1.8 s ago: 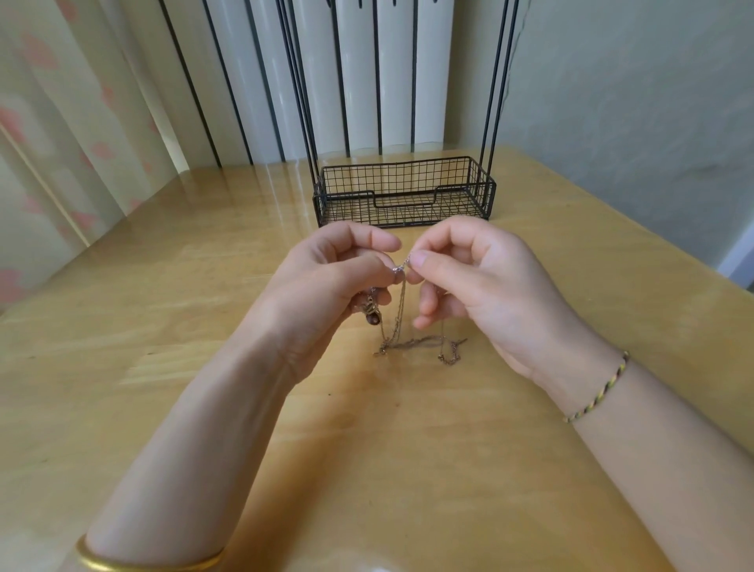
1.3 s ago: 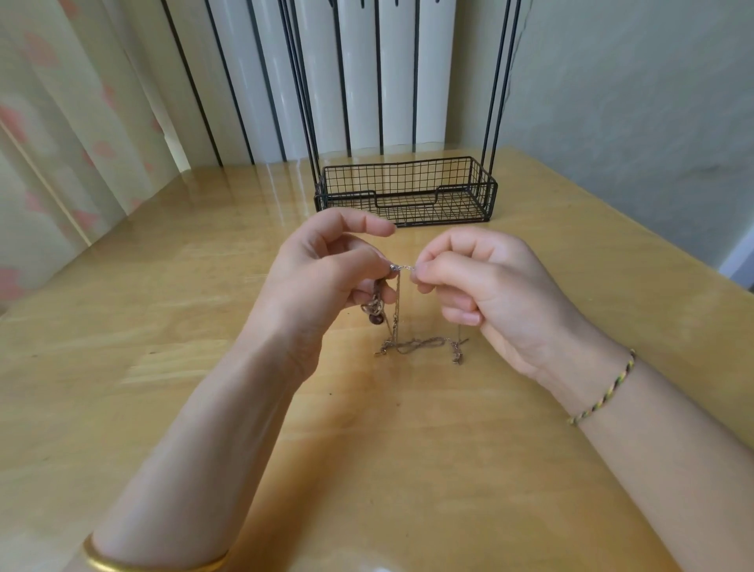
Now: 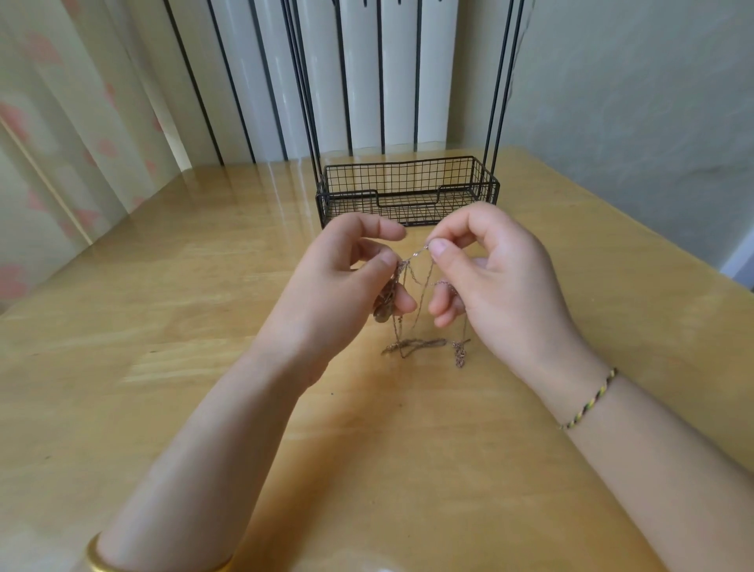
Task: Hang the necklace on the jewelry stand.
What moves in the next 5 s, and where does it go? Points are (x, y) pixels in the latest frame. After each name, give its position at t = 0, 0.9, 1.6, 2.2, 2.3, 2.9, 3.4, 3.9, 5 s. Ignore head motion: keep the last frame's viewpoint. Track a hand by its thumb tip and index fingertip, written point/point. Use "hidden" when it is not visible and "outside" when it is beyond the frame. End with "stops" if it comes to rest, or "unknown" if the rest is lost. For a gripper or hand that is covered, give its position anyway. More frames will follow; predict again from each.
tangled silver necklace with pendants: (398, 300) (396, 301) (388, 302) (385, 308) (385, 308) (391, 305) (397, 309) (412, 314) (402, 306)
left hand: (390, 251)/(404, 232) (380, 243)/(393, 226) (361, 248)/(369, 228) (373, 246)/(379, 228) (373, 246)/(379, 225) (387, 249)/(391, 227) (393, 258)/(395, 242) (406, 292)/(417, 278) (351, 260)/(374, 253)
right hand: (436, 241)/(432, 249) (406, 261)/(407, 266) (411, 262)/(409, 268) (415, 280)/(401, 287) (424, 290)/(402, 303) (396, 268)/(400, 299) (402, 282)/(401, 292) (434, 258)/(429, 266) (432, 266)/(419, 276)

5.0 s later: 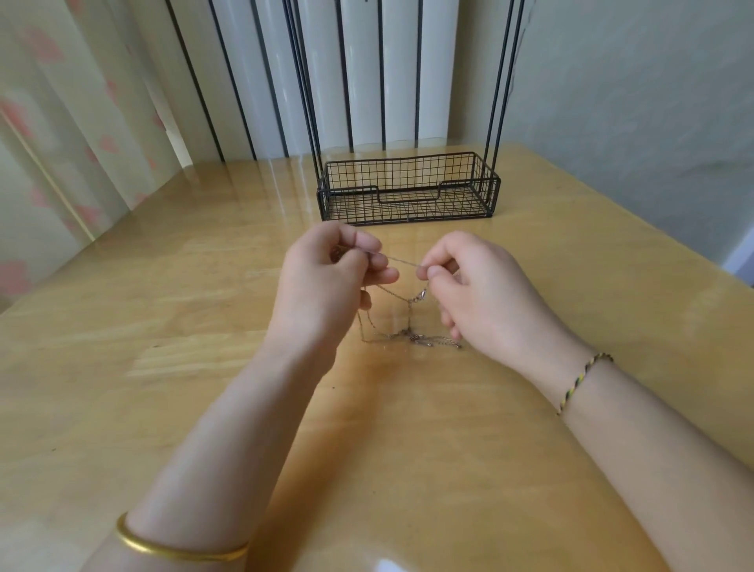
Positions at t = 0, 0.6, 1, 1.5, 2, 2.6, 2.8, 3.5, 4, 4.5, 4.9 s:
tangled silver necklace with pendants: (403, 301) (377, 263) (350, 246) (347, 239) (351, 260) (415, 281) (423, 267) (422, 297) (418, 286) (359, 277) (371, 271)
left hand: (352, 255)/(375, 247) (386, 225)/(376, 275) (349, 222)/(344, 253) (331, 212)/(346, 246) (337, 207)/(354, 228) (311, 260)/(333, 260) (297, 234)/(325, 255) (312, 295)/(319, 275) (428, 299)/(439, 288) (358, 225)/(385, 227) (367, 226)/(392, 233)
right hand: (433, 261)/(420, 271) (469, 242)/(455, 239) (471, 223)/(468, 230) (464, 240)/(458, 251) (462, 221)/(445, 276) (563, 205)/(522, 228) (563, 221)/(534, 234) (523, 186)/(464, 227) (502, 180)/(432, 229) (475, 219)/(441, 266) (471, 263)/(454, 260)

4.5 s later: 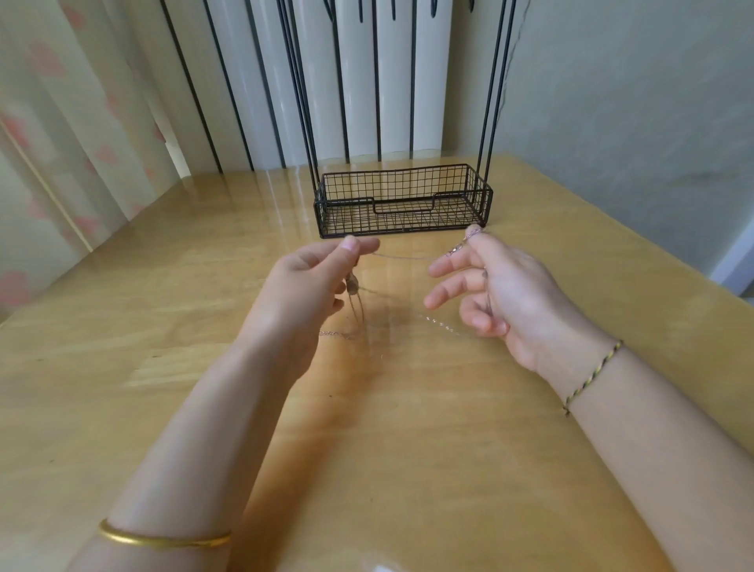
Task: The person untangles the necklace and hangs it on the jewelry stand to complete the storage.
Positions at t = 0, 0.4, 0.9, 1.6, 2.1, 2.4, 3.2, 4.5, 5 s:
tangled silver necklace with pendants: (356, 287) (367, 281) (391, 288) (396, 293) (391, 290) (397, 289) (395, 290) (395, 293) (397, 297)
left hand: (354, 237)/(381, 238) (363, 238)/(387, 245) (386, 255)/(400, 242) (379, 265)/(398, 242) (370, 275)/(393, 245) (370, 275)/(395, 249) (374, 275)/(406, 251) (389, 265)/(391, 284) (395, 266)/(399, 282)
right hand: (467, 230)/(435, 276) (465, 273)/(448, 270) (440, 267)/(420, 250) (399, 289)/(391, 271) (421, 265)/(423, 264) (433, 248)/(437, 247) (390, 290)/(401, 283) (397, 285)/(406, 269) (394, 279)/(404, 277)

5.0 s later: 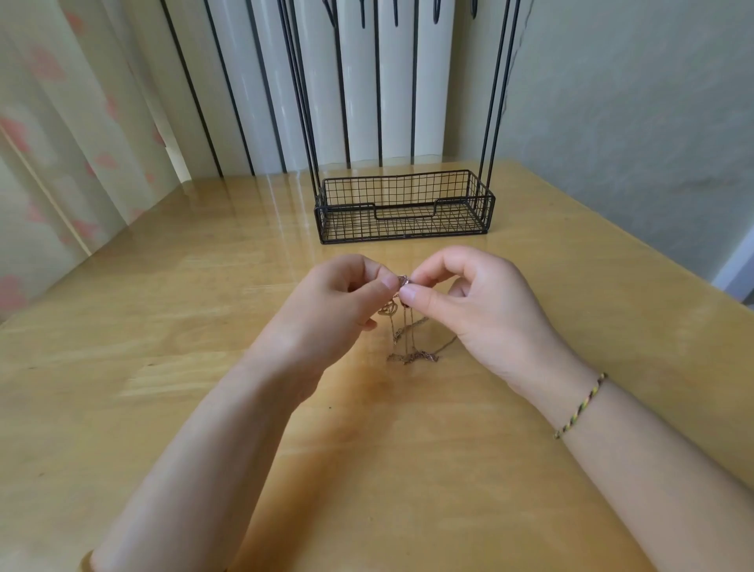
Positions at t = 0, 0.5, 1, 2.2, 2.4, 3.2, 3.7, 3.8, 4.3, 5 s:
tangled silver necklace with pendants: (398, 307) (397, 304) (401, 313) (415, 311) (413, 313) (398, 303) (388, 293) (387, 293) (383, 279) (336, 260)
left hand: (396, 275)/(400, 291) (388, 271)/(395, 285) (400, 293)/(403, 294) (401, 295)/(396, 307) (401, 298)/(401, 303) (383, 290)/(376, 291) (364, 258)/(374, 252) (367, 256)/(374, 250) (344, 267)/(361, 247) (295, 231)/(310, 217)
right hand: (395, 288)/(406, 286) (411, 278)/(413, 285) (435, 264)/(433, 261) (407, 286)/(406, 301) (407, 285)/(406, 306) (415, 272)/(410, 284) (408, 283)/(407, 280) (398, 290)/(403, 288) (448, 227)/(464, 260) (463, 264)/(458, 262)

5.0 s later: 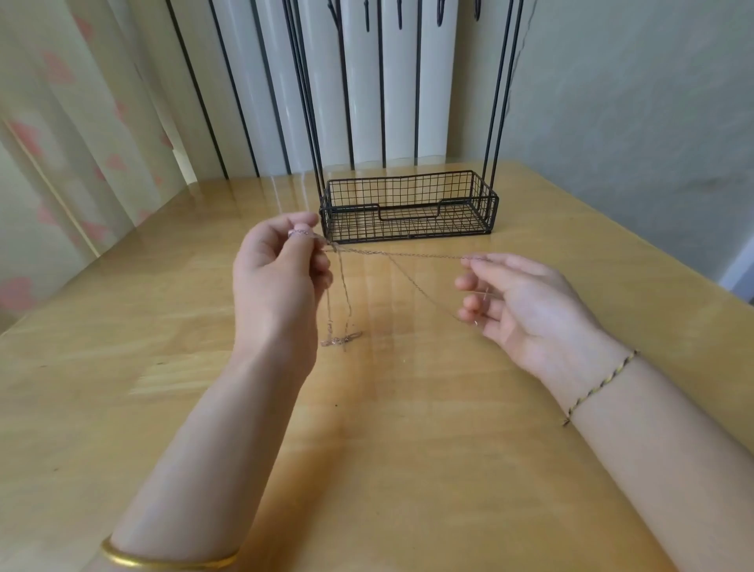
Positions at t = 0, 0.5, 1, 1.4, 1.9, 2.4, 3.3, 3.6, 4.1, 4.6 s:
tangled silver necklace with pendants: (342, 259) (352, 258) (381, 261) (402, 268) (410, 285) (363, 267) (354, 264) (357, 270) (366, 291) (373, 294)
left hand: (302, 231)/(316, 218) (325, 230)/(336, 224) (365, 226)/(374, 221) (393, 238)/(402, 223) (409, 250)/(419, 235) (330, 208)/(362, 227) (310, 215)/(343, 227) (327, 245)/(349, 239) (362, 236)/(377, 239) (372, 243)/(386, 254)
right hand: (468, 264)/(462, 261) (479, 284)/(476, 272) (474, 278)/(468, 258) (421, 255)/(409, 256) (400, 271)/(400, 274) (442, 266)/(453, 265) (467, 274)/(441, 249) (448, 293)/(459, 255) (400, 346)/(412, 286) (427, 261)/(420, 274)

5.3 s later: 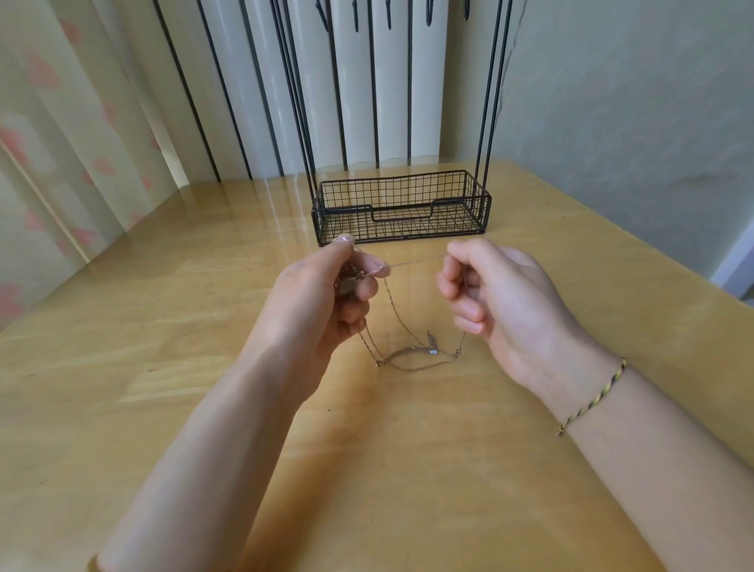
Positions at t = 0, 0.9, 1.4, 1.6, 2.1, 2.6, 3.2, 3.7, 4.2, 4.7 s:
tangled silver necklace with pendants: (377, 295) (359, 288) (360, 279) (358, 276) (361, 277) (335, 296) (354, 288) (373, 308) (388, 312) (401, 306)
left hand: (354, 242)/(385, 272) (350, 226)/(397, 259) (332, 221)/(384, 255) (309, 214)/(366, 238) (300, 200)/(332, 207) (307, 220)/(340, 218) (323, 233)/(361, 234) (377, 255)/(401, 262) (403, 291)/(412, 277) (394, 319)/(412, 296)
right hand: (444, 252)/(450, 276) (425, 271)/(422, 292) (460, 245)/(452, 249) (466, 245)/(456, 251) (440, 259)/(423, 299) (436, 258)/(414, 267) (483, 232)/(501, 255) (433, 257)/(445, 258) (421, 255)/(424, 268) (457, 235)/(462, 244)

